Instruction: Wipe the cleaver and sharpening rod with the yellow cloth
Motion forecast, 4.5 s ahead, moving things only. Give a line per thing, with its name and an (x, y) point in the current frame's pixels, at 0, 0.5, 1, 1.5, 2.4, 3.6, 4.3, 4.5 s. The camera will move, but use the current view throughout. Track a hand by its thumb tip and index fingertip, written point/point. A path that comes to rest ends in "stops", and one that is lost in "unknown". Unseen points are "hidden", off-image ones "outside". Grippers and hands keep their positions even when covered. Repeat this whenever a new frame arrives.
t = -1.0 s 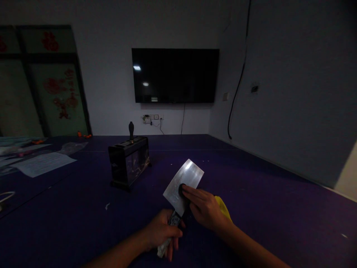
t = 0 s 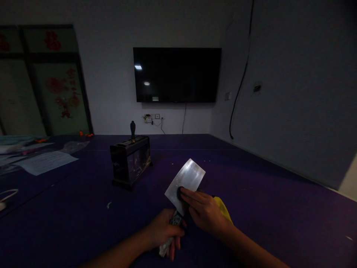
left hand: (185, 236)/(186, 225) (185, 235)/(184, 234) (184, 236)/(186, 226) (186, 235)/(181, 242) (186, 234)/(185, 226) stops
right hand: (193, 205)/(179, 197) (188, 215)/(173, 206) (194, 203)/(181, 195) (188, 216)/(173, 208) (193, 202)/(179, 195) (188, 206)/(174, 199) (189, 202)/(176, 196) (184, 209)/(171, 200)

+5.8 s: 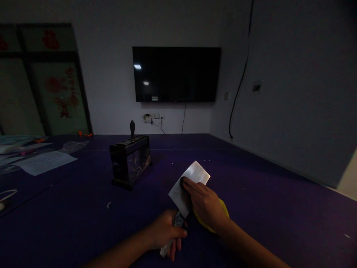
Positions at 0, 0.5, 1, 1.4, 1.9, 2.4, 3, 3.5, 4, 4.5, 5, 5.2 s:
left hand: (188, 235)/(187, 226) (187, 236)/(187, 228) (188, 237)/(188, 228) (187, 240)/(187, 229) (189, 239)/(187, 229) (188, 238)/(187, 230) (189, 237)/(187, 232) (188, 235)/(184, 239) (191, 238)/(188, 229) (186, 242)/(188, 229) (181, 244)/(187, 231) (180, 242)/(185, 229)
right hand: (194, 193)/(181, 185) (186, 201)/(174, 193) (185, 201)/(174, 194) (194, 191)/(183, 182) (190, 194)/(179, 185) (184, 203)/(171, 195) (185, 203)/(172, 194) (181, 209)/(169, 199) (191, 195)/(178, 187) (197, 188)/(186, 180) (199, 186)/(188, 177) (197, 189)/(185, 180)

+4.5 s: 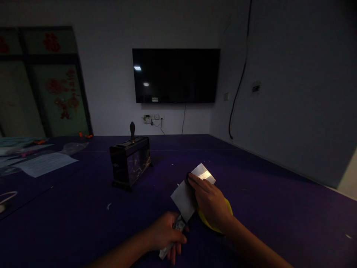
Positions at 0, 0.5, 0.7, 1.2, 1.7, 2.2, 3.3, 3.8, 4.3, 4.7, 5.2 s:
steel cleaver: (187, 198) (187, 198) (185, 198) (185, 198) (187, 199) (187, 200) (188, 199) (188, 199) (184, 196) (181, 194) (181, 194)
left hand: (187, 244)/(189, 231) (182, 247)/(187, 233) (181, 245)/(186, 231) (185, 242)/(185, 232) (187, 244)/(185, 234) (185, 246)/(186, 235) (186, 247)/(186, 236) (186, 246)/(185, 234) (185, 240)/(184, 228) (183, 234)/(183, 225) (183, 233)/(183, 224)
right hand: (198, 190)/(186, 181) (199, 188)/(188, 179) (197, 190)/(186, 181) (196, 192)/(184, 184) (198, 190)/(187, 182) (205, 184)/(195, 174) (208, 181)/(199, 172) (208, 181)/(199, 171) (207, 182)/(199, 173) stops

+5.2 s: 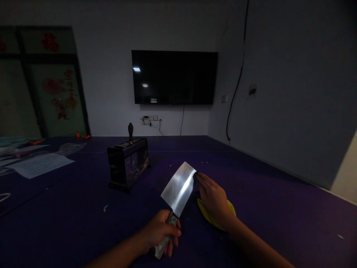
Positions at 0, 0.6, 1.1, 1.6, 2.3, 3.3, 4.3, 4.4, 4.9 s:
steel cleaver: (178, 195) (178, 195) (182, 200) (184, 200) (180, 196) (178, 196) (181, 198) (180, 197) (175, 194)
yellow cloth with dark gray side: (218, 214) (218, 213) (221, 214) (221, 212) (222, 210) (224, 210) stops
left hand: (179, 235)/(180, 226) (181, 236)/(180, 227) (180, 245)/(182, 234) (180, 248)/(183, 238) (180, 238)/(181, 228) (179, 234)/(180, 227) (180, 242)/(182, 231) (180, 239)/(181, 229) (177, 229)/(179, 223)
right hand: (203, 185)/(195, 176) (202, 187)/(193, 179) (202, 185)/(194, 177) (201, 185)/(191, 177) (199, 188)/(190, 179) (198, 190)/(189, 183) (196, 189)/(185, 182) (196, 190)/(185, 183) (196, 191)/(186, 186)

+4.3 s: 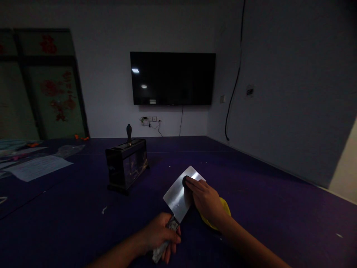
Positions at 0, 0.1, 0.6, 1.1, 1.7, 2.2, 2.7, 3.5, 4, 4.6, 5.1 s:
left hand: (179, 244)/(180, 233) (179, 241)/(179, 230) (176, 231)/(177, 224) (178, 236)/(178, 228) (179, 248)/(181, 239) (180, 241)/(180, 231) (176, 229)/(177, 224) (178, 243)/(180, 235) (178, 246)/(180, 239) (176, 229)/(177, 224) (176, 229)/(177, 226)
right hand: (194, 190)/(184, 183) (194, 191)/(183, 184) (195, 192)/(184, 186) (194, 194)/(182, 188) (193, 191)/(182, 184) (193, 193)/(181, 187) (193, 195)/(182, 190) (192, 196)/(181, 188) (191, 195)/(179, 189) (191, 198)/(179, 193) (191, 201)/(179, 195)

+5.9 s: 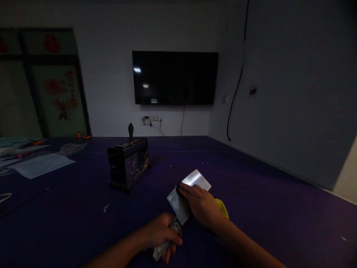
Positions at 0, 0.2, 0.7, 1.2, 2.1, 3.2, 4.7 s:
steel cleaver: (183, 201) (182, 199) (176, 196) (175, 196) (179, 197) stops
left hand: (182, 247)/(182, 240) (182, 244)/(181, 236) (178, 231)/(179, 226) (178, 227)/(178, 225) (181, 239)/(182, 232) (182, 245)/(181, 239) (182, 242)/(181, 238)
right hand: (190, 197)/(177, 191) (189, 199)/(177, 193) (191, 200)/(179, 195) (191, 204)/(178, 199) (186, 203)/(175, 198) (187, 200)/(175, 193) (182, 208)/(169, 199)

